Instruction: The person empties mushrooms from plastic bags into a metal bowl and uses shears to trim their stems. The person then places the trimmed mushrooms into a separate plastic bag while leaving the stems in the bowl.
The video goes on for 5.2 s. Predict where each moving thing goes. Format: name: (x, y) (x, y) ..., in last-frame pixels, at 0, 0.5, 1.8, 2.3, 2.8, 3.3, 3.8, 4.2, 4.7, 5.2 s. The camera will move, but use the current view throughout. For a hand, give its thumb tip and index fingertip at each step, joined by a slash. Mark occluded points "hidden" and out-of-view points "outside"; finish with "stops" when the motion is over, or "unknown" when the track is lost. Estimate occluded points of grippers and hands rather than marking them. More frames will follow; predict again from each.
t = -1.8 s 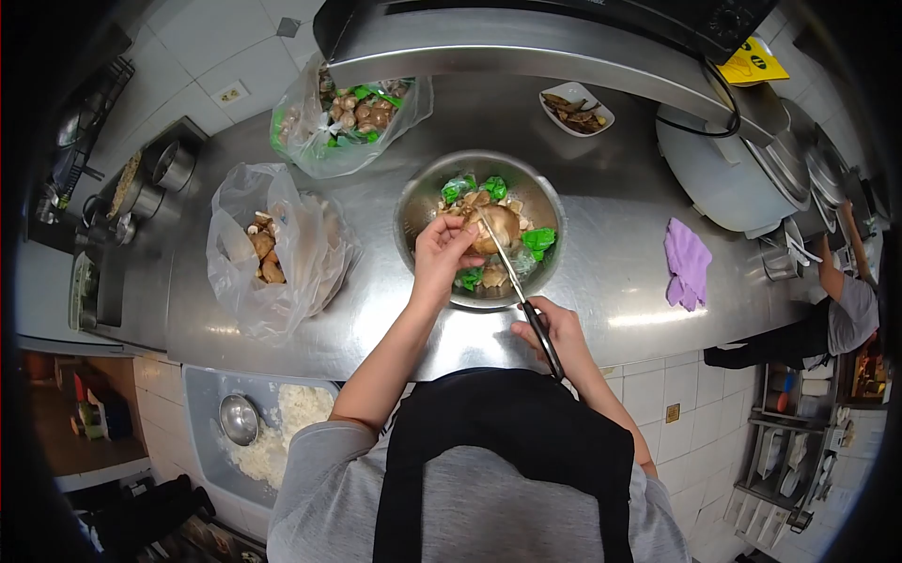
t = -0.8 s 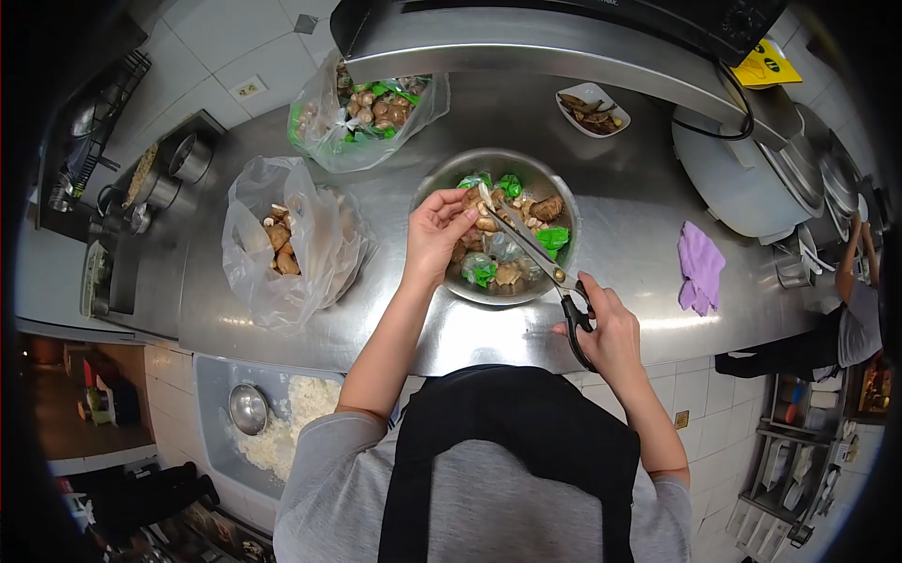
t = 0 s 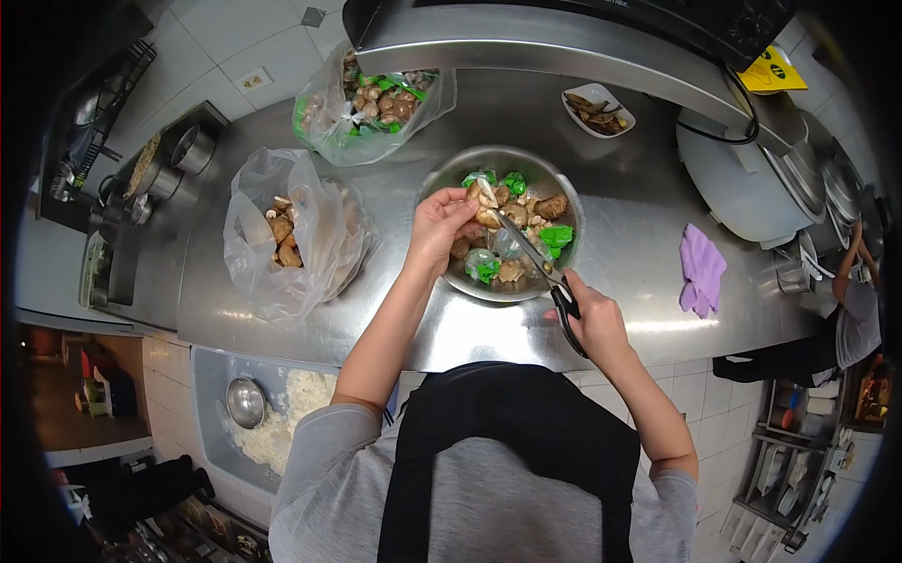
black-handled kitchen shears: (548, 272) (554, 308) (540, 294) (569, 285) (610, 286) (562, 289) (563, 287) (553, 282) (550, 275) (568, 273)
brown shiitake mushroom half: (483, 198) (486, 209) (475, 172) (277, 226) hidden hidden hidden hidden hidden hidden
shiitake mushroom half with cracked cap: (551, 207) (551, 207) (551, 207) (551, 207) (556, 203) (486, 191) (498, 196) (497, 208) (495, 213) (497, 224)
left hand: (475, 199)/(473, 194) (478, 186)/(490, 180) (471, 170)/(468, 156) (282, 219)/(267, 213) (555, 209)/(555, 186) (469, 181)/(493, 167) (495, 205)/(500, 170) (486, 187)/(499, 174) (478, 189)/(493, 185) (489, 200)/(511, 204)
right hand: (555, 311)/(568, 269) (617, 331)/(549, 340) (553, 337)/(545, 330) (571, 328)/(570, 311) (611, 326)/(600, 310) (556, 345)/(575, 302) (560, 342)/(590, 296) (552, 329)/(585, 284) (554, 315)/(578, 287) (588, 313)/(601, 270)

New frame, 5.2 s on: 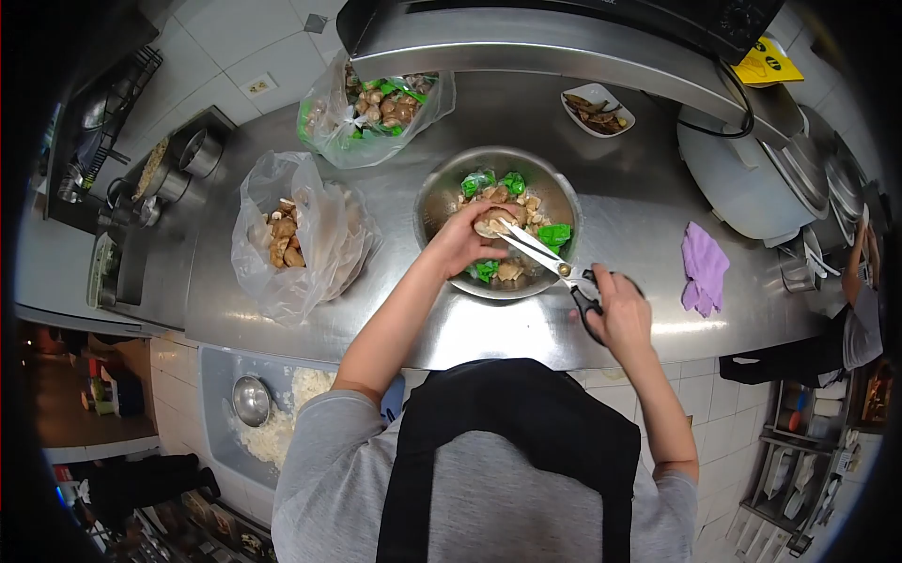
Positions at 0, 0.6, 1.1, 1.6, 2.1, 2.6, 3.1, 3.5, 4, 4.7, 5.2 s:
black-handled kitchen shears: (565, 270) (553, 274) (541, 275) (567, 286) (554, 290) (473, 351) (400, 402) stops
shiitake mushroom half with cracked cap: (493, 222) (487, 192) (488, 205) (281, 192) (316, 211) (254, 346) (286, 552) (276, 546) outside outside outside
left hand: (486, 199)/(508, 203) (471, 194)/(479, 166) (475, 204)/(477, 183) (278, 197)/(268, 174) (329, 229)/(281, 194) (286, 341)/(246, 338) (303, 558)/(288, 552) (288, 551)/(273, 544) outside/(247, 558) outside outside
right hand: (586, 311)/(598, 268) (547, 321)/(577, 284) (540, 314)/(562, 284) (569, 327)/(561, 311) (554, 332)/(556, 303) (505, 386)/(491, 361) (431, 404)/(418, 412) (438, 404)/(428, 408) stops

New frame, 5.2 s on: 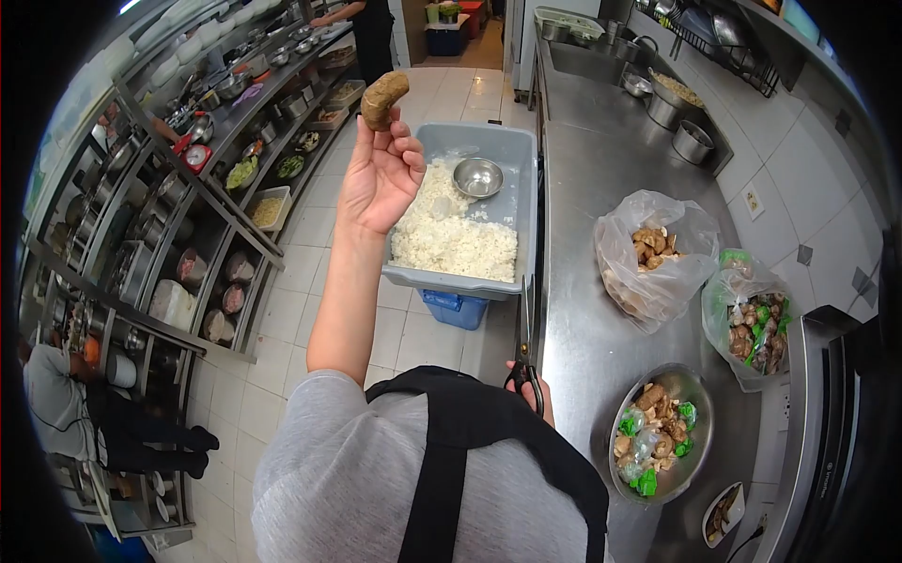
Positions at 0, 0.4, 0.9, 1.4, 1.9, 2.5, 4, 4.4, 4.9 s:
black-handled kitchen shears: (524, 349) (524, 348) (523, 348) (525, 347) (526, 349) (525, 350) (577, 509) (605, 482) (625, 477)
shiitake mushroom half with cracked cap: (383, 100) (370, 100) (365, 85) (359, 99) (363, 106) (389, 108) (680, 242) stops
large brown shiitake mushroom: (650, 397) (650, 397) (650, 397) (650, 397) (650, 397) (650, 397) (677, 402) (672, 415) (661, 420)
left hand: (356, 118)/(393, 111) (349, 113)/(384, 113) (338, 122)/(418, 89) (345, 129)/(415, 94) (355, 129)/(419, 99) (359, 123)/(424, 104) (686, 400)/(685, 401) (675, 403)/(683, 403) (682, 396)/(682, 415)
right hand: (524, 383)/(511, 362) (524, 382)/(511, 363) (524, 381)/(511, 362) (522, 381)/(512, 361) (522, 382)/(512, 361) (524, 381)/(512, 362) (545, 498)/(569, 506) (567, 477)/(598, 497) (586, 480)/(617, 496)

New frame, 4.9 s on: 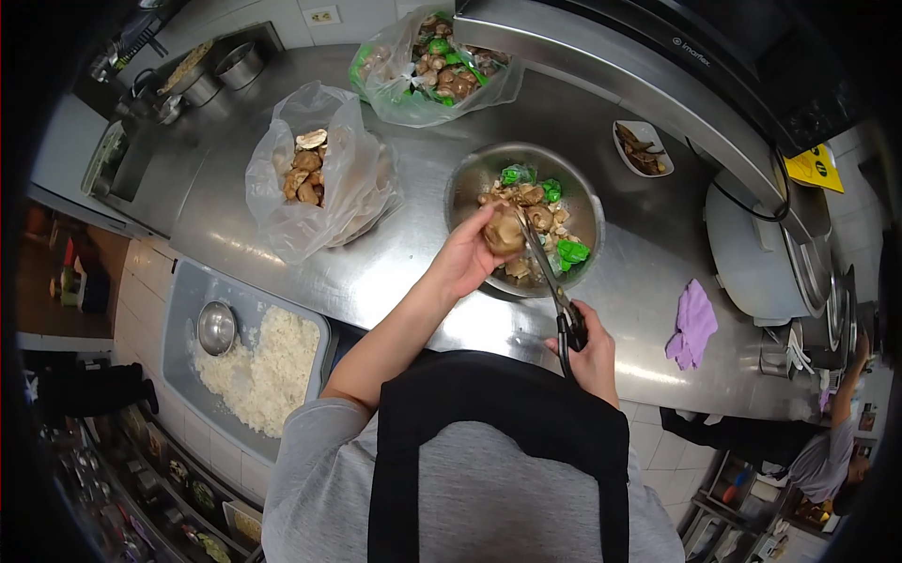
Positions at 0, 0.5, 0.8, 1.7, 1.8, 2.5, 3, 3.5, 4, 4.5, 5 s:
black-handled kitchen shears: (557, 291) (552, 298) (545, 293) (570, 300) (570, 294) (576, 287) (564, 282) (568, 287) (560, 289) (558, 280) (566, 279)
large brown shiitake mushroom: (505, 231) (494, 214) (492, 214) (515, 220) (530, 209) (503, 209) (508, 218) (517, 212) (507, 206) (503, 215) (505, 191)
left hand: (485, 204)/(509, 202) (482, 190)/(495, 181) (482, 193)/(493, 174) (506, 197)/(514, 173) (523, 220)/(526, 177) (492, 182)/(510, 197) (510, 195)/(512, 203) (512, 192)/(518, 199) (494, 190)/(502, 189) (505, 201)/(506, 200) (492, 193)/(494, 185)
right hand: (544, 340)/(575, 304) (544, 346)/(573, 307) (542, 342)/(573, 298) (571, 333)/(575, 311) (574, 332)/(562, 322) (573, 339)/(606, 285) (566, 328)/(594, 282) (575, 320)/(558, 316) (548, 327)/(558, 307) (549, 322)/(582, 289) (581, 307)/(551, 305)

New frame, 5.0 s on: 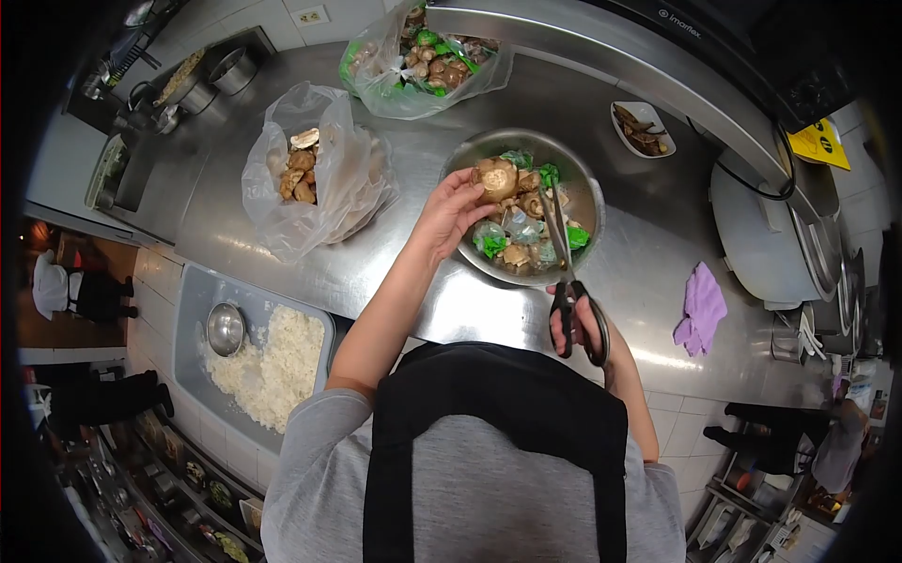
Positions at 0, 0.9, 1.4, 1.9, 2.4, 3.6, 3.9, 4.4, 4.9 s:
black-handled kitchen shears: (564, 266) (545, 271) (551, 269) (547, 267) (570, 271) (559, 299) (559, 295) (584, 294) (594, 274)
large brown shiitake mushroom: (498, 179) (517, 197) (527, 203) (521, 203) (501, 186) (494, 195) (494, 198) (289, 162) hidden
left hand: (483, 181)/(486, 173) (502, 205)/(498, 192) (512, 215)/(510, 203) (507, 212)/(506, 200) (491, 195)/(483, 173) (478, 175)/(496, 173) (484, 178)/(503, 180) (290, 159)/(272, 144) (523, 189)/(533, 167)
right hand: (578, 294)/(550, 293) (534, 314)/(545, 288) (539, 310)/(551, 278) (534, 304)/(548, 288) (553, 325)/(581, 285) (623, 324)/(546, 334) (623, 305)/(544, 339) (639, 317)/(564, 325) (632, 309)/(568, 301)

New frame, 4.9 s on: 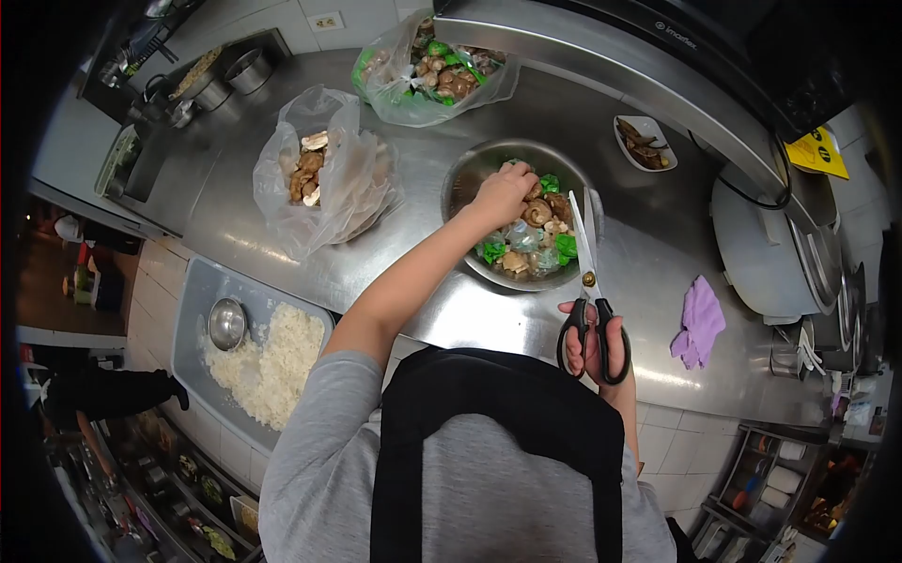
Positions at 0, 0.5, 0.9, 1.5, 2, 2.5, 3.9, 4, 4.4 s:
black-handled kitchen shears: (589, 280) (597, 274) (567, 277) (584, 274) (612, 300) (547, 272) (546, 264) stops
brown shiitake mushroom half: (560, 207) (564, 203) (520, 176) hidden hidden hidden hidden hidden hidden
small round shiitake mushroom: (537, 213) (537, 213) (537, 213) (537, 213) (541, 212) (489, 177) (492, 190) stops
left hand: (524, 198)/(535, 177) (560, 204)/(567, 195) (508, 173)/(514, 167) (345, 162)/(332, 137) (527, 216)/(549, 212) (475, 176)/(487, 155) (479, 182)/(489, 170) (476, 180)/(485, 171) (480, 172)/(484, 167)
right hand: (626, 314)/(564, 306) (625, 312)/(573, 298) (553, 328)/(575, 295) (564, 315)/(584, 291) (592, 334)/(606, 308) (533, 319)/(568, 272) (533, 302)/(565, 276) (531, 301)/(565, 273) (527, 292)/(544, 273)

